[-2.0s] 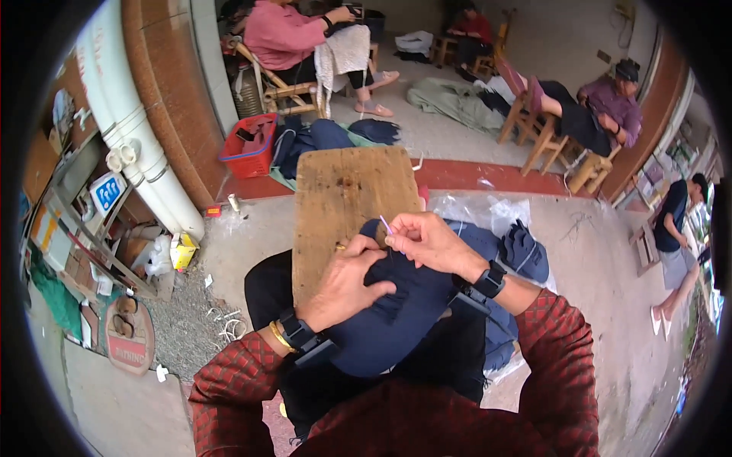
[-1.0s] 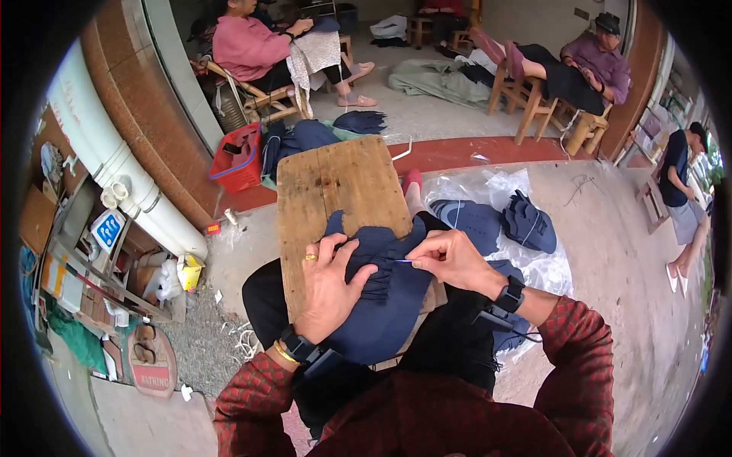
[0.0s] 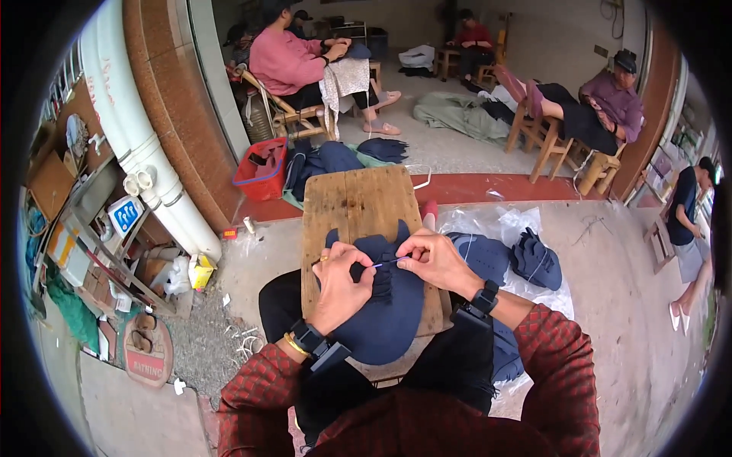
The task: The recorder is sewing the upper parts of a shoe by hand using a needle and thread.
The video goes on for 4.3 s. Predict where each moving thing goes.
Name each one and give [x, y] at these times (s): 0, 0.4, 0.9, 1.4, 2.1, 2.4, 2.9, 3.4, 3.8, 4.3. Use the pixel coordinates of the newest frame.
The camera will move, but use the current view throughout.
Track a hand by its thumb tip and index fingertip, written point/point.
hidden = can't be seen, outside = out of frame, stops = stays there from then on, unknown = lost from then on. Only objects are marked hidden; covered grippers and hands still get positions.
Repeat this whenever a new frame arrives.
purple lacing needle: [383, 264] [381, 263] [385, 266] [401, 266] [400, 265] [403, 265] [392, 254] [388, 253] stops
left hand: [368, 275]/[365, 268] [369, 273]/[365, 268] [366, 273]/[367, 261] [391, 268]/[379, 263] [390, 272]/[388, 265] [392, 268]/[389, 260] [385, 260]/[384, 254] [383, 262]/[380, 253] [380, 264]/[381, 256] [379, 264]/[383, 258]
right hand: [403, 264]/[402, 257] [394, 269]/[388, 260] [393, 280]/[395, 278] [397, 290]/[398, 285] [391, 294]/[396, 292] [391, 291]/[393, 287] [389, 273]/[390, 270] [388, 267]/[400, 256] [387, 266]/[394, 256] [386, 265]/[393, 259]

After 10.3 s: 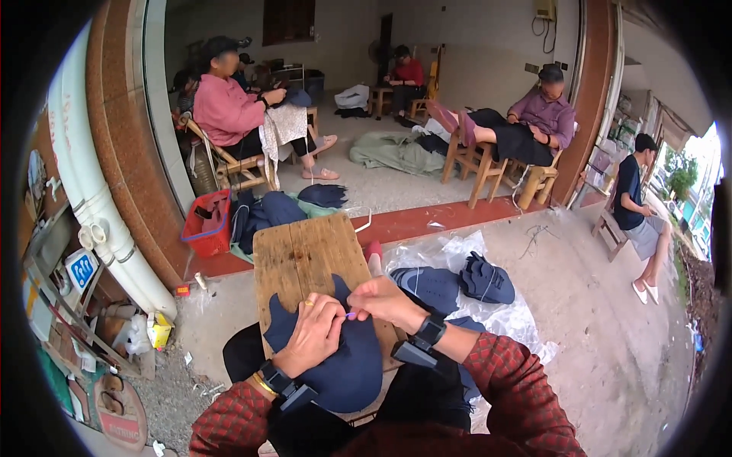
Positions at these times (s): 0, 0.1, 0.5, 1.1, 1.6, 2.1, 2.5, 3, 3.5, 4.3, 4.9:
navy fabric shoe upper: [341, 346] [341, 346] [334, 351] [326, 356] [322, 357] [325, 359] [325, 361] [327, 360] [330, 365] [336, 335] [339, 336]
purple lacing needle: [350, 315] [349, 314] [337, 319] [324, 329] [323, 330] [312, 334] [316, 337] [279, 334] [329, 302] [352, 302] [356, 306]
dark navy shoelace: hidden hidden [334, 342] [326, 350] [321, 352] [321, 354] [323, 356] [322, 351] [329, 364] [334, 322] [340, 322]
left hand: [339, 318]/[340, 314] [339, 317]/[340, 311] [307, 321]/[307, 315] [317, 332]/[312, 324] [310, 339]/[306, 340] [303, 337]/[302, 335] [311, 342]/[302, 344] [273, 339]/[267, 344] [327, 324]/[319, 322] [341, 335]/[325, 280] [352, 342]/[319, 274]
right hand: [347, 302]/[349, 309] [346, 300]/[347, 306] [347, 314]/[346, 311] [340, 320]/[343, 319] [349, 340]/[336, 311] [349, 344]/[334, 313] [352, 342]/[328, 312] [360, 341]/[340, 315] [328, 305]/[318, 307] [349, 309]/[342, 303] [355, 314]/[353, 307]

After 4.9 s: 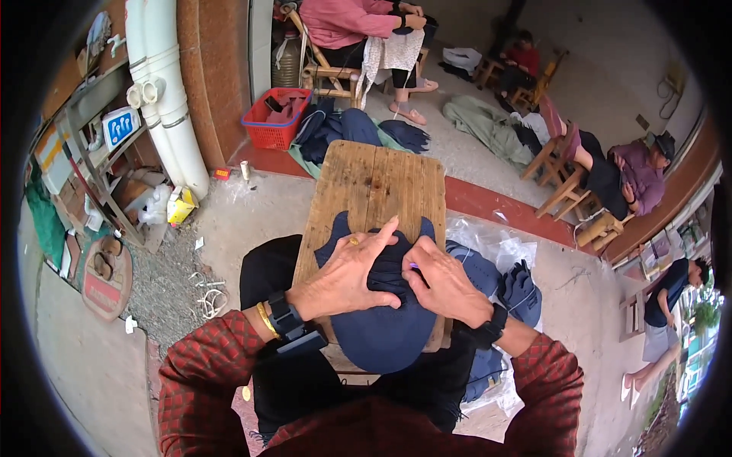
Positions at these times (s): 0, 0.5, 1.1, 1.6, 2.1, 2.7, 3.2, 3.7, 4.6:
purple lacing needle: [414, 267] [431, 271] [432, 272] [436, 270] [433, 266] [432, 267] [428, 265] [427, 262] [430, 271]

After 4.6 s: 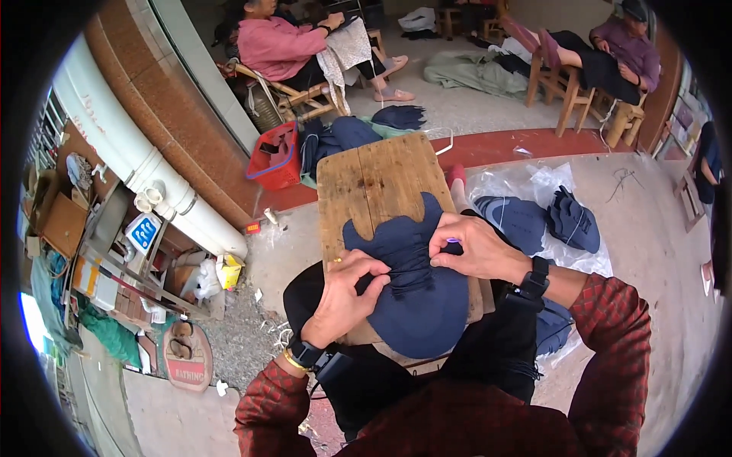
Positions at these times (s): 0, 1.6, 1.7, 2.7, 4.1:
purple lacing needle: [452, 241] [444, 271] [443, 270] [456, 260] [472, 247]
left hand: [387, 280]/[381, 271] [409, 303]/[384, 252] [409, 303]/[384, 252] [403, 300]/[388, 283] [393, 298]/[382, 270]

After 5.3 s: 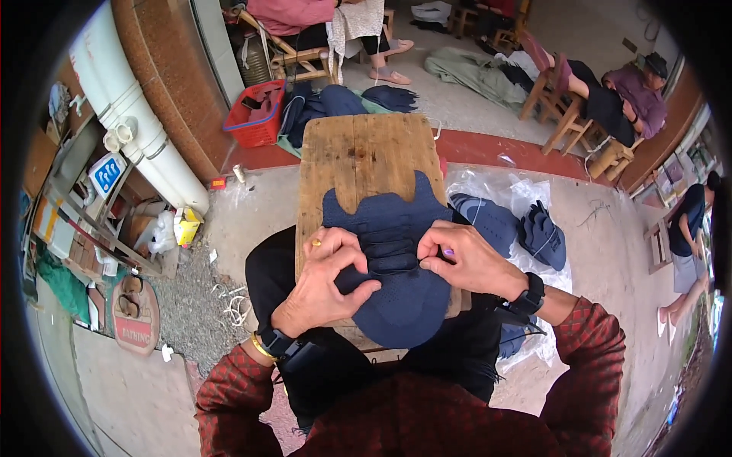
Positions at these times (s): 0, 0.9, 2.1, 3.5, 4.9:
navy fabric shoe upper: [392, 263] [394, 262] [387, 260] [394, 275] [504, 247]
purple lacing needle: [448, 252] [417, 278] [448, 256] [417, 202] [520, 231]
left hand: [371, 286]/[362, 264] [367, 284]/[371, 264] [368, 319]/[380, 270] [366, 300]/[356, 233] [445, 216]/[415, 192]
right hand: [426, 264]/[426, 254] [400, 284]/[398, 274] [430, 262]/[427, 246] [419, 228]/[422, 214] [522, 228]/[488, 221]

